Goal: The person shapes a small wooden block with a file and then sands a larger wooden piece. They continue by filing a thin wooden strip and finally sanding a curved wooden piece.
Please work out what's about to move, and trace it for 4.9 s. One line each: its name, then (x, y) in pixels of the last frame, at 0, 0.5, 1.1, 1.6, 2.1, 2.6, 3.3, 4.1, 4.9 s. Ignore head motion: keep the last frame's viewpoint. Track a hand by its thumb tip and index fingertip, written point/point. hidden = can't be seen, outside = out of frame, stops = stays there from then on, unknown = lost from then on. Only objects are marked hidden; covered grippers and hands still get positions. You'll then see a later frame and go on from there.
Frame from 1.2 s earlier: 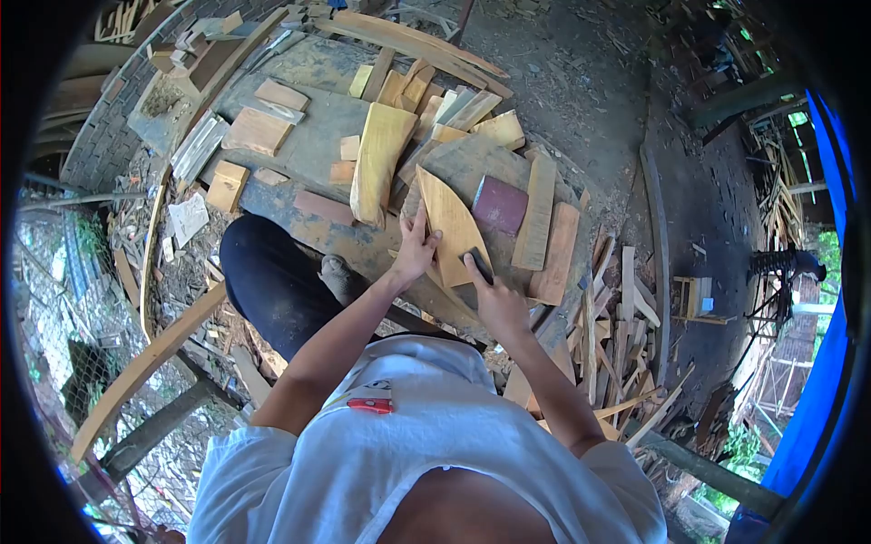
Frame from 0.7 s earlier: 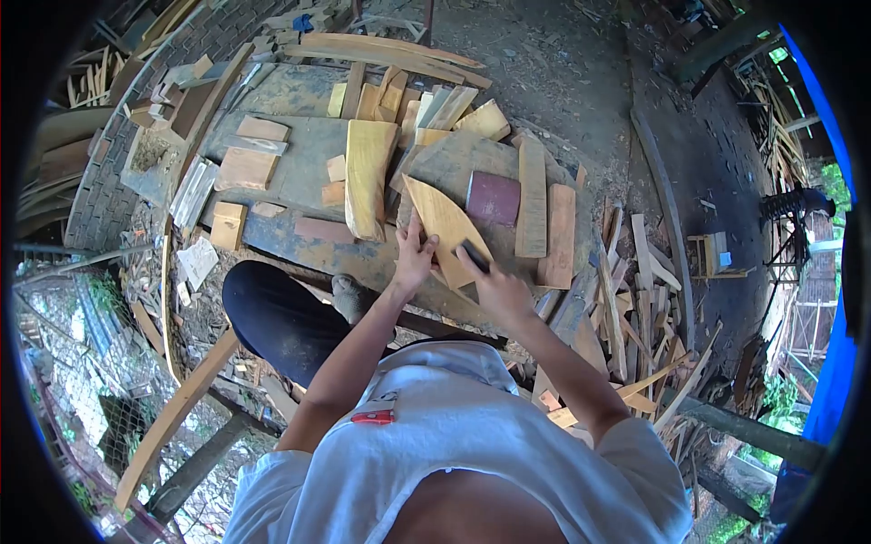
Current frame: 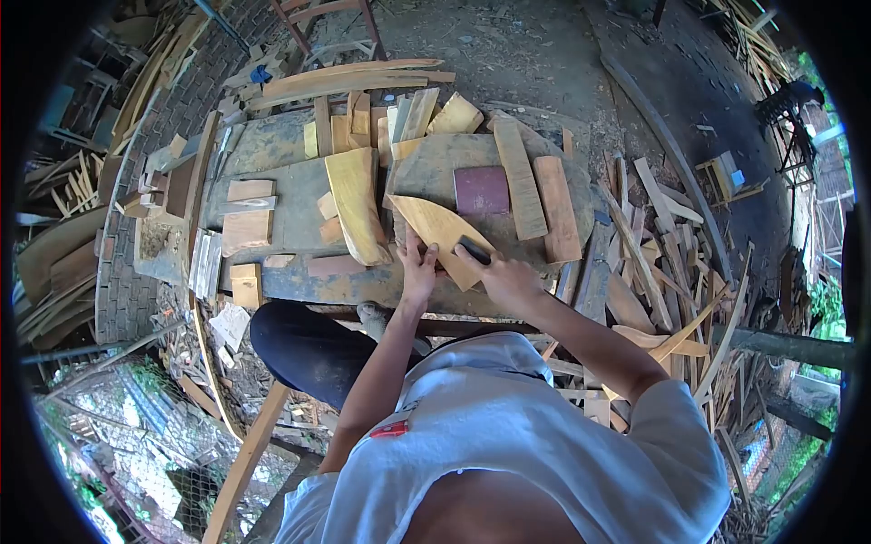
curved pointed wooden piece: (441, 237) (445, 239) (439, 231) (457, 218) (446, 224) (439, 220) (448, 234) (442, 223) (444, 219)
small dark sanding block: (475, 250) (472, 208) (474, 246) (465, 251) (482, 254) (443, 197) (431, 173) (462, 222) (482, 256)
left hand: (434, 246)/(407, 223) (430, 245)/(407, 221) (430, 231)/(462, 225) (442, 236)/(444, 227) (447, 245)/(420, 220) (460, 269)/(419, 221) (459, 270)/(415, 225) (461, 278)/(421, 239) (455, 269)/(430, 234)
right hand: (485, 275)/(460, 245) (478, 225)/(480, 188) (475, 267)/(480, 235) (461, 266)/(465, 246) (495, 275)/(480, 248) (449, 217)/(436, 194) (440, 190)/(423, 167) (476, 245)/(453, 219) (495, 277)/(466, 250)

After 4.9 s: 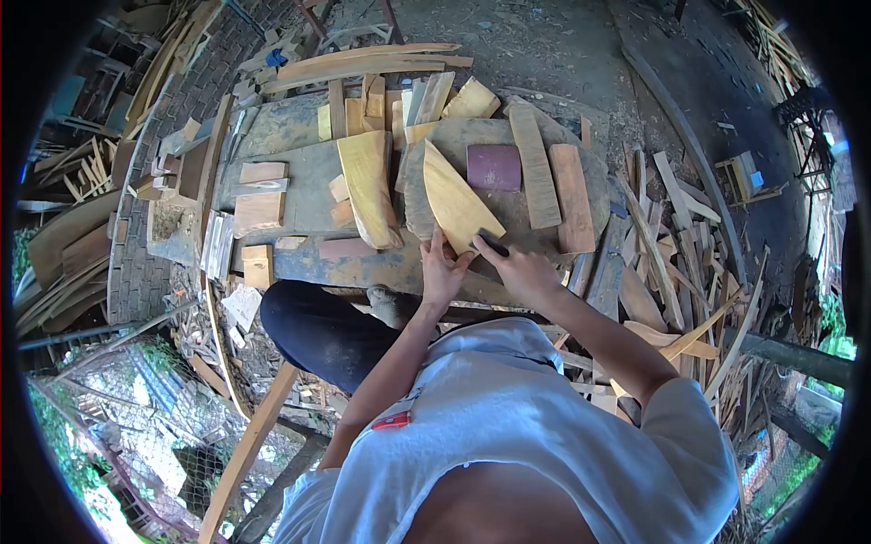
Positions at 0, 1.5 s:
small dark sanding block: (493, 243) (455, 227)
left hand: (466, 255)/(442, 219) (463, 268)/(453, 232)
right hand: (506, 265)/(477, 236) (467, 253)/(441, 223)

